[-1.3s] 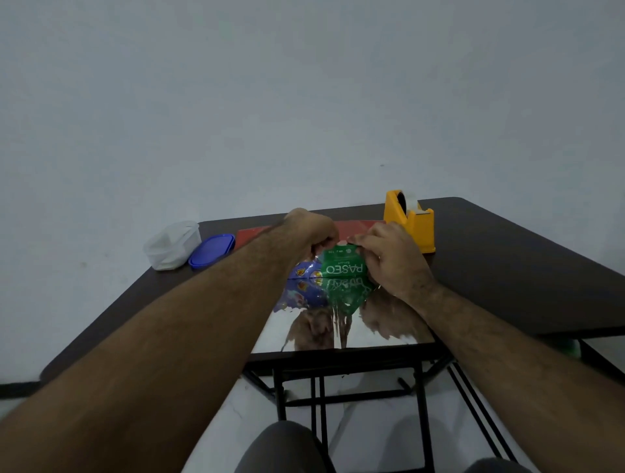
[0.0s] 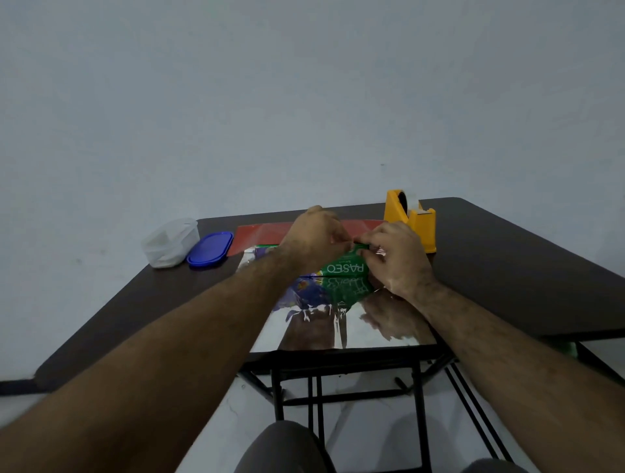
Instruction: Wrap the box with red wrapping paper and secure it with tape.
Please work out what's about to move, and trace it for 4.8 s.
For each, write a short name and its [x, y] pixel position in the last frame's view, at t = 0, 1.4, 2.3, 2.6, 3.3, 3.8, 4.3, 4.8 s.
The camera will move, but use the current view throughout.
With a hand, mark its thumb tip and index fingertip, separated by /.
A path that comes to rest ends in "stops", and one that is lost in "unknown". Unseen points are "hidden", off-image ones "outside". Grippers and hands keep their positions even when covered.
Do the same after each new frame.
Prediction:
green and purple tissue box: [323, 267] [331, 264] [331, 264] [331, 264] [331, 264] [310, 262] [303, 264] [305, 267]
red foil wrapping paper: [337, 307] [341, 304] [341, 304] [341, 304] [341, 304] [315, 304] [303, 308] [308, 310]
yellow tape dispenser: [412, 221] [416, 222] [411, 224] [392, 222] stops
piece of clear tape: hidden hidden [421, 211] [384, 204] [285, 204] [266, 223] [255, 208] hidden
left hand: [352, 243]/[350, 242] [421, 219]/[401, 217] [396, 207]/[399, 207] [380, 202]/[370, 207] [275, 206]/[274, 209] [261, 226]/[263, 225] [245, 210]/[249, 210] [257, 208]/[259, 205]
right hand: [360, 251]/[359, 239] [429, 199]/[429, 196] [420, 214]/[423, 222] [383, 210]/[391, 214] [284, 202]/[297, 207] [298, 255]/[300, 232] [298, 257]/[289, 241] [301, 266]/[301, 247]

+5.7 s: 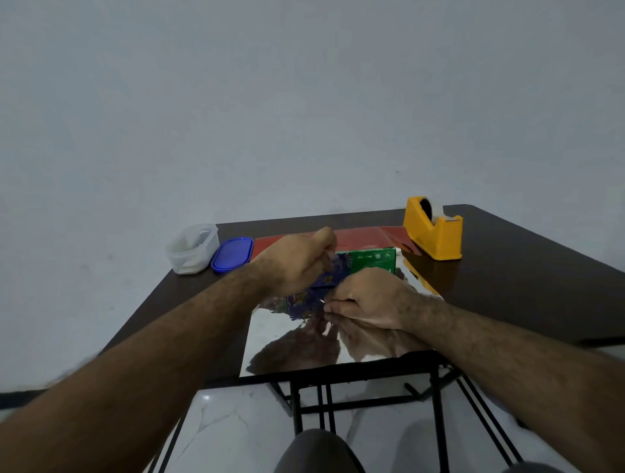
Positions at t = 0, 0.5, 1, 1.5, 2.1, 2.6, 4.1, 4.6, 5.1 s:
green and purple tissue box: [346, 267] [336, 271] [330, 272] [328, 273] [328, 272] [330, 273] [315, 307] [332, 256] [339, 261]
red foil wrapping paper: [337, 324] [337, 315] [330, 316] [331, 314] [332, 312] [332, 313] [328, 284] [338, 293] [342, 294]
piece of clear tape: hidden [292, 222] [308, 244] [299, 254] hidden hidden hidden hidden hidden
left hand: [324, 254]/[329, 252] [280, 224]/[282, 225] [293, 244]/[292, 247] [285, 256]/[288, 256] [286, 245]/[276, 242] [288, 259]/[287, 260] [300, 265]/[281, 279] [310, 253]/[287, 292] [333, 311]/[326, 271]
right hand: [323, 301]/[326, 304] [341, 253]/[335, 234] [332, 262]/[323, 251] [327, 257]/[305, 244] [323, 256]/[307, 250] [325, 259]/[311, 248] [348, 250]/[358, 251] [355, 270]/[349, 266] [364, 261]/[362, 259]

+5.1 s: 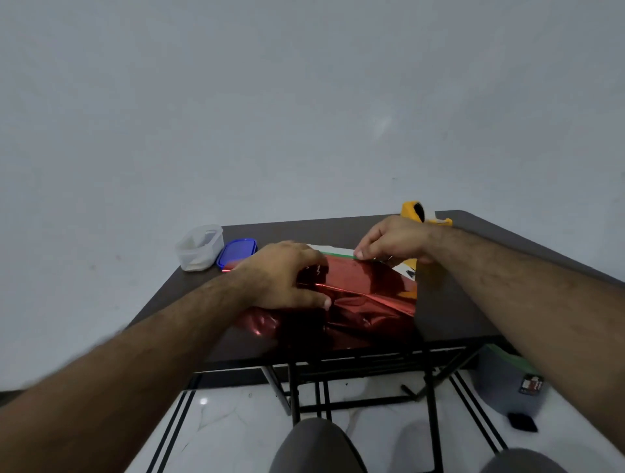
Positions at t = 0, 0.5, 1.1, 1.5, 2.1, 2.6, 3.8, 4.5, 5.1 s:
red foil wrapping paper: [340, 291] [335, 289] [348, 293] [348, 295] [352, 299] [349, 298] [345, 278] [346, 290] [342, 289]
left hand: [331, 300]/[325, 266] [313, 316]/[316, 239] [318, 212]/[311, 265] [329, 224]/[319, 274] [345, 248]/[333, 263] [305, 255]/[304, 244] [277, 247]/[276, 240] [317, 306]/[318, 256] [325, 297]/[327, 271]
right hand: [359, 258]/[358, 256] [347, 294]/[340, 262] [326, 243]/[340, 257] [329, 259]/[349, 274] [340, 260]/[343, 267] [351, 245]/[364, 252] [384, 239]/[384, 230] [383, 323]/[364, 263] [358, 301]/[351, 273]

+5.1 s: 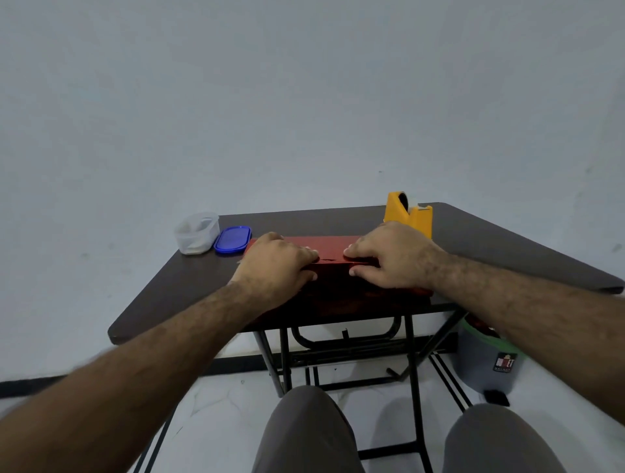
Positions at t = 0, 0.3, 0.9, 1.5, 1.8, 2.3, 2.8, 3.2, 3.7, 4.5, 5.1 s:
red foil wrapping paper: [334, 262] [336, 259] [331, 245] [331, 246] [331, 245] [332, 243] [328, 244] [329, 244] [326, 244] stops
yellow tape dispenser: [409, 215] [409, 215] [409, 215] [409, 215] [409, 215] [394, 226] [407, 218] [407, 218] [407, 218] [407, 217] [399, 218]
piece of clear tape: hidden hidden hidden hidden hidden hidden hidden hidden [424, 207] [424, 210] [388, 203]
left hand: [319, 270]/[320, 248] [332, 273]/[330, 234] [326, 256]/[318, 239] [331, 269]/[319, 238] [331, 271]/[318, 242] [334, 267]/[320, 239] [333, 271]/[320, 244] [334, 272]/[321, 244] [334, 269]/[319, 241] stops
right hand: [348, 271]/[341, 249] [346, 259]/[343, 246] [346, 248]/[340, 237] [342, 275]/[342, 241] [341, 274]/[343, 239] [375, 188]/[383, 200] [426, 207]/[435, 210] [424, 208]/[422, 209] [432, 214]/[430, 215] [423, 221]/[423, 218] [390, 205]/[391, 207]

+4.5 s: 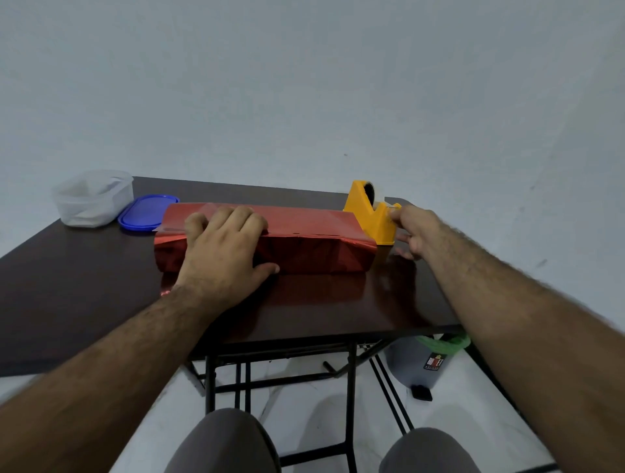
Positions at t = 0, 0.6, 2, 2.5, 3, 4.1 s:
piece of clear tape: [392, 207] [356, 194] [274, 231] [270, 233] [271, 235] hidden
left hand: [277, 267]/[261, 228] [280, 266]/[264, 226] [265, 261]/[251, 221] stops
right hand: [389, 220]/[389, 216] [358, 198]/[359, 200] [269, 227]/[311, 221] [271, 236]/[287, 236] [272, 225]/[301, 236] [262, 243]/[289, 230]

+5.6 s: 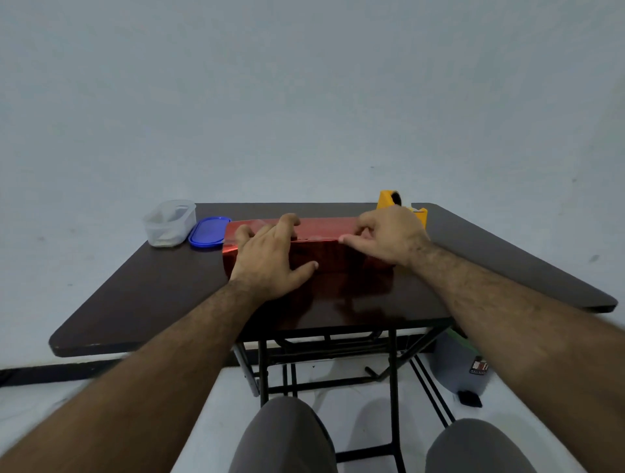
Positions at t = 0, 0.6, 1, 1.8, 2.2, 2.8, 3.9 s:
red foil wrapping paper: [312, 241] [292, 241] [292, 241] [292, 241] [292, 241] [292, 241] [324, 242]
yellow tape dispenser: [398, 207] [398, 207] [411, 219] [410, 220] [411, 219] stops
piece of clear tape: hidden hidden hidden [421, 217] [416, 211] [406, 201] [340, 207]
left hand: [316, 262]/[296, 222] [406, 216]/[393, 208] [413, 221]/[397, 219] [411, 219]/[400, 217] [407, 220]/[399, 218] [399, 201]/[390, 204] [331, 209]/[331, 214]
right hand: [342, 235]/[356, 234] [417, 205]/[427, 207] [417, 209]/[419, 211] [423, 225]/[427, 224] [426, 233]/[430, 231] [403, 207]/[407, 207] [367, 252]/[357, 227]

